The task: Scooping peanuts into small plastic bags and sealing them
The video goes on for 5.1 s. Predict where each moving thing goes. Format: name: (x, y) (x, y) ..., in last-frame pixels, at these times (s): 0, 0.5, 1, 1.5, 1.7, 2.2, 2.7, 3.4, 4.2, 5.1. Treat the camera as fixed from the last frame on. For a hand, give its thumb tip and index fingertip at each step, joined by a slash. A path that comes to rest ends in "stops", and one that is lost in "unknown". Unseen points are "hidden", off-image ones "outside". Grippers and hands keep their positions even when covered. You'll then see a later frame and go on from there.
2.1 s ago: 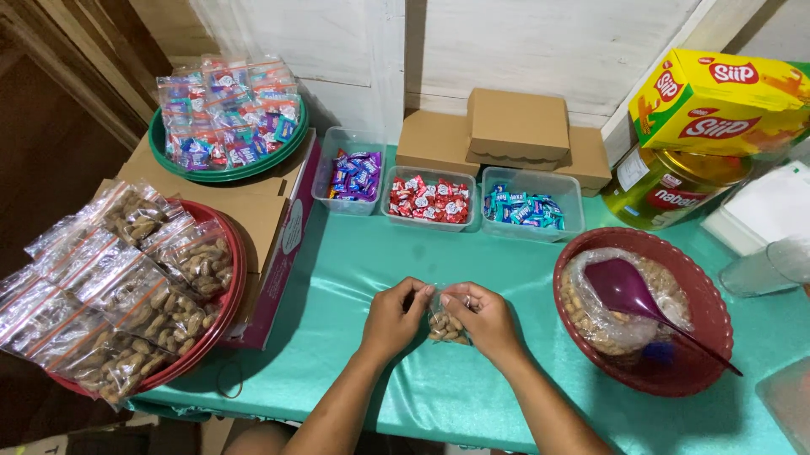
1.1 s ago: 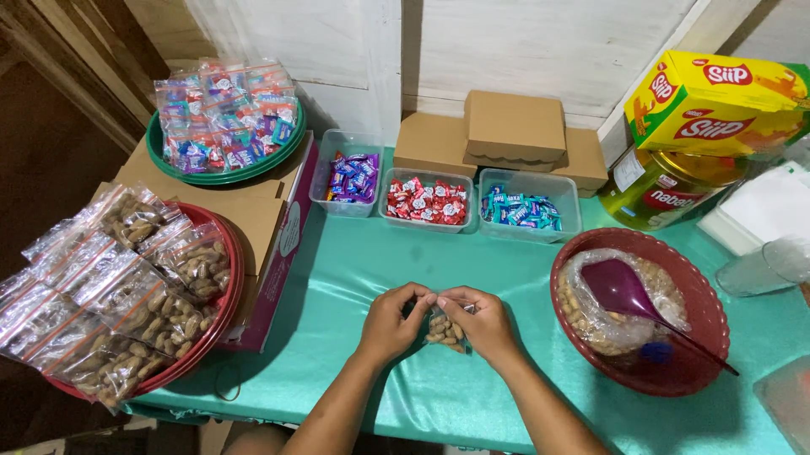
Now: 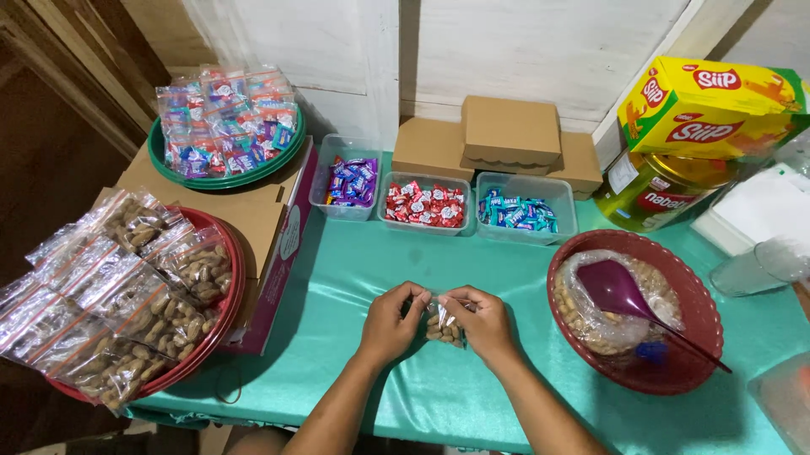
small clear zip bag of peanuts: (443, 322) (441, 313) (438, 310) (445, 302) (446, 302) (442, 313) (442, 320) (442, 318) (447, 301) (439, 288)
left hand: (426, 296)/(427, 304) (421, 289)/(422, 299) (417, 286)/(423, 297) (427, 294)/(435, 285) (429, 299)/(442, 284) (430, 298)/(433, 290) (435, 304)/(437, 297) (431, 302)/(430, 300) (422, 292)/(424, 281) (437, 303)/(429, 291)
right hand: (444, 301)/(442, 297) (451, 291)/(451, 291) (456, 289)/(455, 289) (434, 312)/(442, 290) (436, 306)/(440, 281) (448, 298)/(441, 283) (441, 297)/(437, 297) (450, 291)/(447, 293) (472, 280)/(466, 281) (444, 301)/(450, 277)

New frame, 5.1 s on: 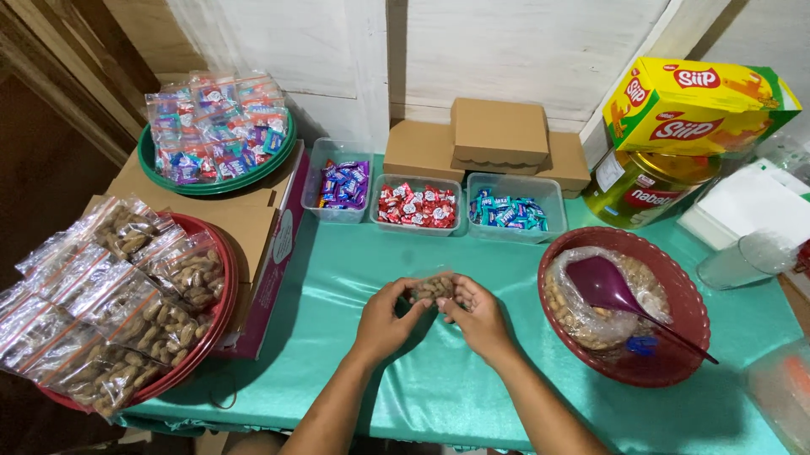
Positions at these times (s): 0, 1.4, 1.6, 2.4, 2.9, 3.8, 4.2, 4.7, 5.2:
small clear zip bag of peanuts: (433, 288) (431, 294) (433, 292) (436, 306) (432, 305) (431, 298) (431, 285) stops
left hand: (431, 303)/(423, 292) (428, 301)/(420, 295) (430, 299)/(423, 294) (427, 304)/(425, 301) (432, 300)/(419, 302) (428, 298)/(424, 283) (426, 304)/(417, 266) (435, 311)/(421, 270) (430, 303)/(421, 273)
right hand: (438, 301)/(443, 277) (439, 301)/(438, 297) (439, 297)/(437, 296) (434, 299)/(435, 299) (429, 302)/(429, 297) (439, 295)/(435, 290) (435, 306)/(444, 279) (437, 300)/(440, 285) (450, 294)/(450, 281)

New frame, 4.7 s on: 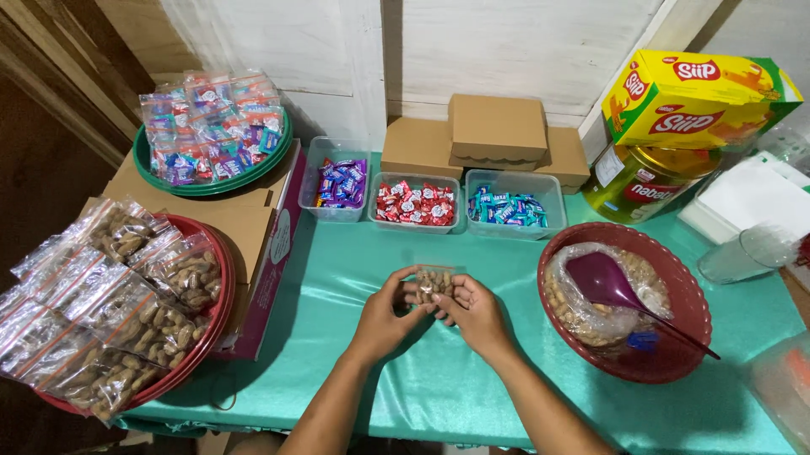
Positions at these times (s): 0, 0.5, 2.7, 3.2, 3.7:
small clear zip bag of peanuts: (434, 284) (436, 283) (99, 223) stops
right hand: (437, 299)/(440, 284) (450, 293)/(450, 279) (132, 203)/(122, 196) (132, 214)/(111, 218) (215, 230)/(204, 220)

